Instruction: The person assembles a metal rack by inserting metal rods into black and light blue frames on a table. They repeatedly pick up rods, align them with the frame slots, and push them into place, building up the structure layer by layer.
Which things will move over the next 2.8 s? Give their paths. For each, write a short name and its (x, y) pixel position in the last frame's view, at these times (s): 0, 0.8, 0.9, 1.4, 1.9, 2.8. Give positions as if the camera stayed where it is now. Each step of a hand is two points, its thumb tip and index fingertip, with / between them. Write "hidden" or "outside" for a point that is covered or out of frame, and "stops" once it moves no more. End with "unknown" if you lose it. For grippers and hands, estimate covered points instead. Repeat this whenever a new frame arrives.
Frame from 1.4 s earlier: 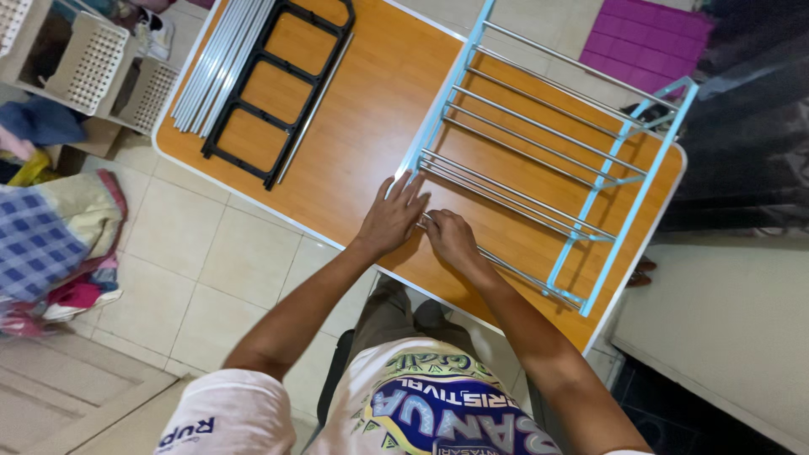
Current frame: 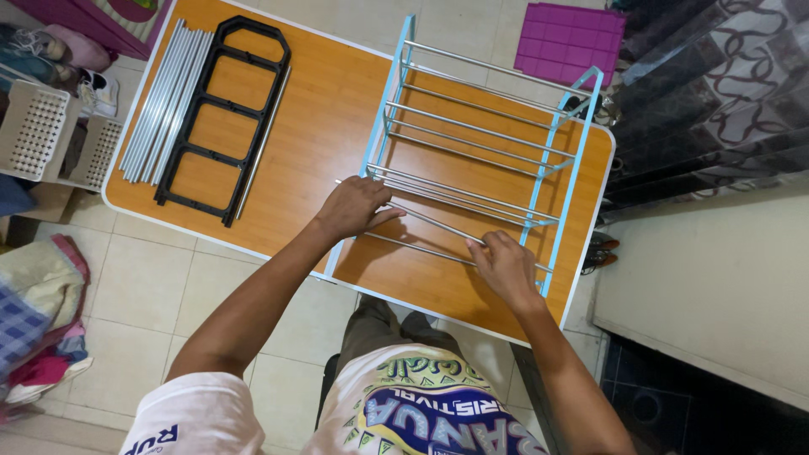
silver metal rod: (440, 225) (356, 164) (334, 161) (295, 151) (295, 154) (279, 144)
left hand: (402, 214)/(379, 205) (299, 217)/(291, 217) (285, 222)/(280, 220) (273, 223)/(273, 217) (283, 225)/(281, 217) (283, 220)/(276, 210)
right hand: (468, 241)/(483, 247) (377, 157)/(384, 146) (355, 150)/(359, 138) (310, 139)/(313, 132) (306, 142)/(308, 131) (301, 145)/(311, 124)

